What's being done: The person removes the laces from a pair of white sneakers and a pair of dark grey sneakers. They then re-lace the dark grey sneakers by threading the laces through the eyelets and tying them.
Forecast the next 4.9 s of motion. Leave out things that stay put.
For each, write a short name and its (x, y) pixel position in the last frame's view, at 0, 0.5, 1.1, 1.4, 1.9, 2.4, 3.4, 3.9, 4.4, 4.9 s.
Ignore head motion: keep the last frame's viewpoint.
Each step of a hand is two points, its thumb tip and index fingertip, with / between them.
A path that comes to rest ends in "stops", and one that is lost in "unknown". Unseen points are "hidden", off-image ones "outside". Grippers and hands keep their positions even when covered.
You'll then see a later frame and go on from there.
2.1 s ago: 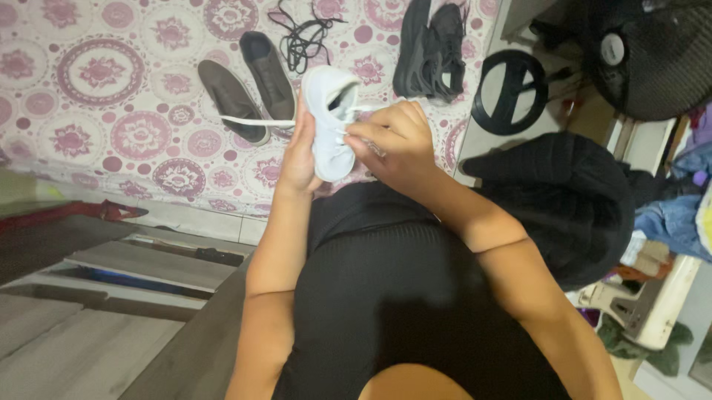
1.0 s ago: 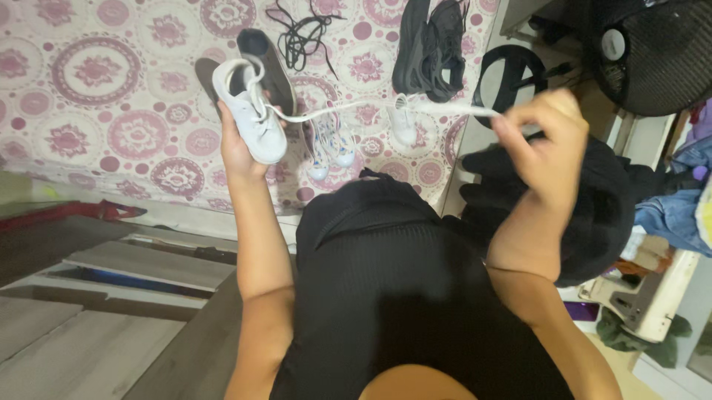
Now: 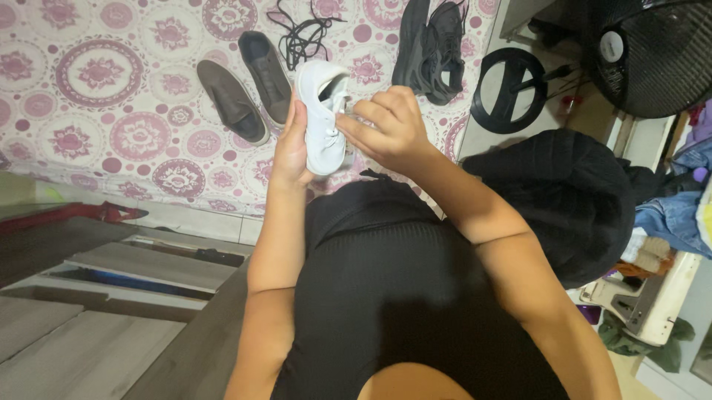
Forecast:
small white sneaker: (324, 118) (318, 117) (269, 94) (257, 107) (321, 104) (324, 88) (258, 74) (220, 63) (283, 104) (320, 113)
white shoelace: (337, 124) (337, 138) (329, 131) (322, 127) (334, 123) (345, 127) (333, 141) (332, 161) (312, 132) (341, 143)
left hand: (297, 102)/(306, 74) (295, 102)/(305, 76) (250, 89)/(238, 67) (217, 102)/(254, 78) (288, 86)/(329, 71) (299, 77)/(295, 43) (242, 77)/(211, 48) (217, 73)/(159, 66) (245, 98)/(289, 74) (296, 102)/(300, 69)
right hand: (341, 130)/(338, 119) (349, 148)/(350, 141) (382, 185)/(414, 180) (383, 164)/(388, 142) (342, 139)/(334, 123) (351, 147)/(364, 143) (381, 213)/(390, 208) (393, 215)/(395, 228) (345, 165)/(339, 142) (347, 147)/(348, 137)

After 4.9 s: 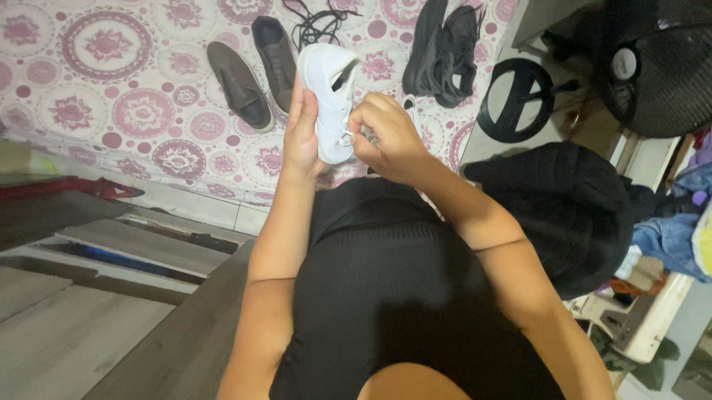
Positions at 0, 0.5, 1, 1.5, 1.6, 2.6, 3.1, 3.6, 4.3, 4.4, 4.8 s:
small white sneaker: (329, 103) (336, 95) (327, 99) (334, 97) (270, 75) (198, 63) (265, 77) (325, 68) (349, 69) (360, 73) (374, 101)
small white sneaker: (411, 113) (411, 113) (411, 113) (411, 113) (411, 113) (411, 113) (411, 113) (411, 113) (410, 74) (414, 72) (418, 94)
white shoelace: (348, 134) (344, 124) (342, 132) (353, 137) (347, 125) (436, 101) (467, 93) (387, 79) hidden hidden hidden
left hand: (306, 90)/(312, 57) (293, 85)/(317, 57) (296, 91)/(314, 60) (296, 84)/(310, 57) (233, 71)/(279, 50) (162, 62)/(161, 43) (232, 75)/(264, 57) (290, 57)/(320, 50) (357, 51)/(342, 43) (364, 59)/(350, 46) (372, 110)/(358, 103)
right hand: (354, 139)/(356, 128) (348, 133)/(360, 109) (346, 141)/(350, 124) (357, 156)/(380, 152) (407, 164)/(431, 163) (631, 125)/(630, 153) (481, 67)/(477, 77) (388, 71)/(388, 73) (387, 107)/(384, 78) (384, 101)/(385, 75) (386, 72)/(396, 65)

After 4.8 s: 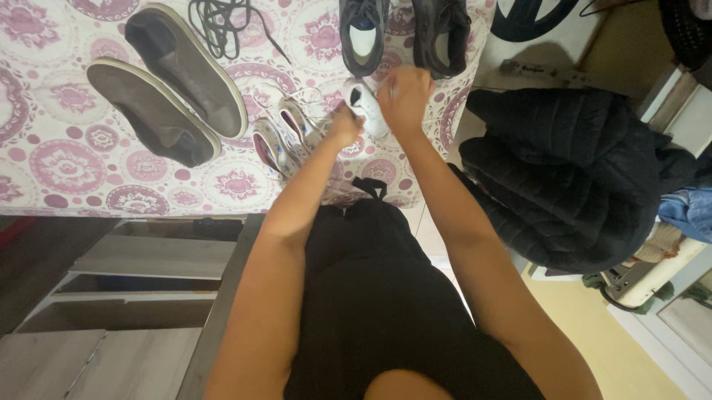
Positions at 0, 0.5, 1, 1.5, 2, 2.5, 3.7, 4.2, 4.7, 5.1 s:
small white sneaker: (366, 108) (397, 124) stops
small white sneaker: (411, 91) (428, 126) stops
dark grey sneaker: (363, 33) (387, 46) (359, 143) (338, 107) (307, 118) (321, 119) (324, 123) (322, 114) (312, 101) (306, 98)
dark grey sneaker's shoelace: hidden hidden (363, 151) (348, 117) (383, 90) (333, 124) (342, 137) (361, 136) (351, 129) (353, 141)
left hand: (366, 113)/(352, 106) (356, 132)/(355, 123) (325, 101)/(370, 109) (309, 112)/(338, 103) (272, 121)/(303, 101) (287, 122)/(320, 112) (286, 129)/(318, 114) (285, 118)/(305, 107) (288, 109)/(309, 81) (299, 110)/(296, 85)
right hand: (376, 75)/(386, 67) (393, 65)/(394, 39) (393, 74)/(380, 75) (371, 124)/(372, 106) (593, 45)/(558, 92) (347, 144)/(351, 118) (368, 133)/(374, 110) (361, 182)/(399, 172) (438, 187)/(430, 187) (360, 233)/(387, 226)

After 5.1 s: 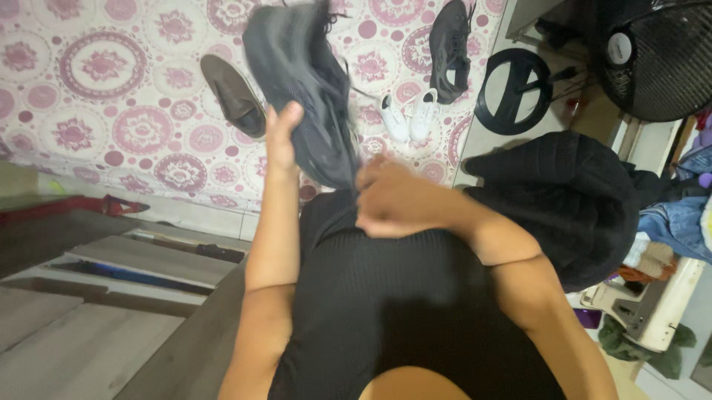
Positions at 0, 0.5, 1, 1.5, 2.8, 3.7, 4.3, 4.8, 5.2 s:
dark grey sneaker: (305, 96) (306, 104) (315, 113) (357, 116) (361, 144) (341, 153) (344, 148) (346, 134) (356, 130)
dark grey sneaker's shoelace: (350, 139) (344, 126) (354, 135) (373, 114) (366, 132) (367, 191) (369, 182) (370, 142) (392, 184)
left hand: (298, 111)/(296, 86) (305, 127)/(289, 94) (321, 134)/(305, 104) (357, 143)/(348, 133) (346, 145)/(340, 144) (356, 195)/(366, 206) (358, 184)/(359, 192) (333, 150)/(336, 153) (322, 136)/(323, 137)
right hand: (357, 230)/(384, 224) (361, 145)/(374, 111) (361, 145)/(370, 143) (363, 145)/(371, 139) (361, 166)/(359, 159) (388, 198)/(369, 195) (381, 192)/(367, 190) (371, 187)/(375, 174) (392, 287)/(392, 287)

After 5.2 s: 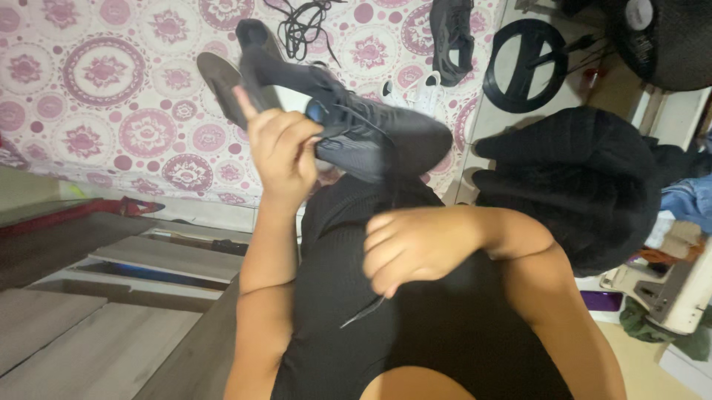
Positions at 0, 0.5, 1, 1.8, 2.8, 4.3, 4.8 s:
dark grey sneaker: (350, 122) (321, 129) (317, 98) (303, 110) (323, 106) (276, 103) (308, 111)
dark grey sneaker's shoelace: (389, 178) (350, 146) (346, 117) (323, 103) (348, 123) (335, 110) (323, 136)
left hand: (316, 130)/(317, 132) (313, 163)/(314, 170) (280, 115)/(316, 98) (259, 109)/(288, 90) (292, 110)/(321, 96) (253, 143)/(279, 112) (273, 130)/(303, 99)
right hand: (392, 284)/(393, 284) (350, 167)/(347, 100) (352, 114)/(365, 65) (444, 56)/(451, 49) (350, 97)/(376, 104) (396, 78)/(400, 92) (315, 94)/(308, 58)

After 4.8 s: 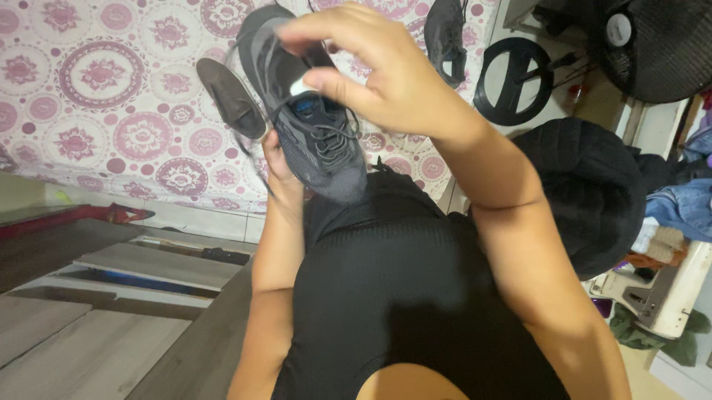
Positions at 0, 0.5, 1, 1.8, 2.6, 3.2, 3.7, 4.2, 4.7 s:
dark grey sneaker: (306, 111) (296, 102) (270, 100) (245, 106) (264, 114) (292, 100) (299, 82) (303, 77) (296, 82)
dark grey sneaker's shoelace: (325, 124) (322, 119) (320, 112) (324, 119) (306, 150) (321, 123) (328, 107) (341, 109) (337, 130)
left hand: (271, 129)/(300, 100) (273, 136)/(299, 109) (255, 130)/(283, 106) (234, 145)/(256, 106) (238, 156)/(263, 109) (256, 121)/(288, 93) (265, 100)/(299, 76) (280, 106)/(303, 75) (280, 130)/(284, 86)
right hand: (318, 84)/(312, 48) (377, 107)/(372, 116) (401, 113)/(386, 130) (412, 88)/(408, 125) (341, 116)/(329, 95) (337, 100)/(344, 67) (345, 87)/(345, 82) (367, 91)/(360, 89) (363, 97)/(357, 117)

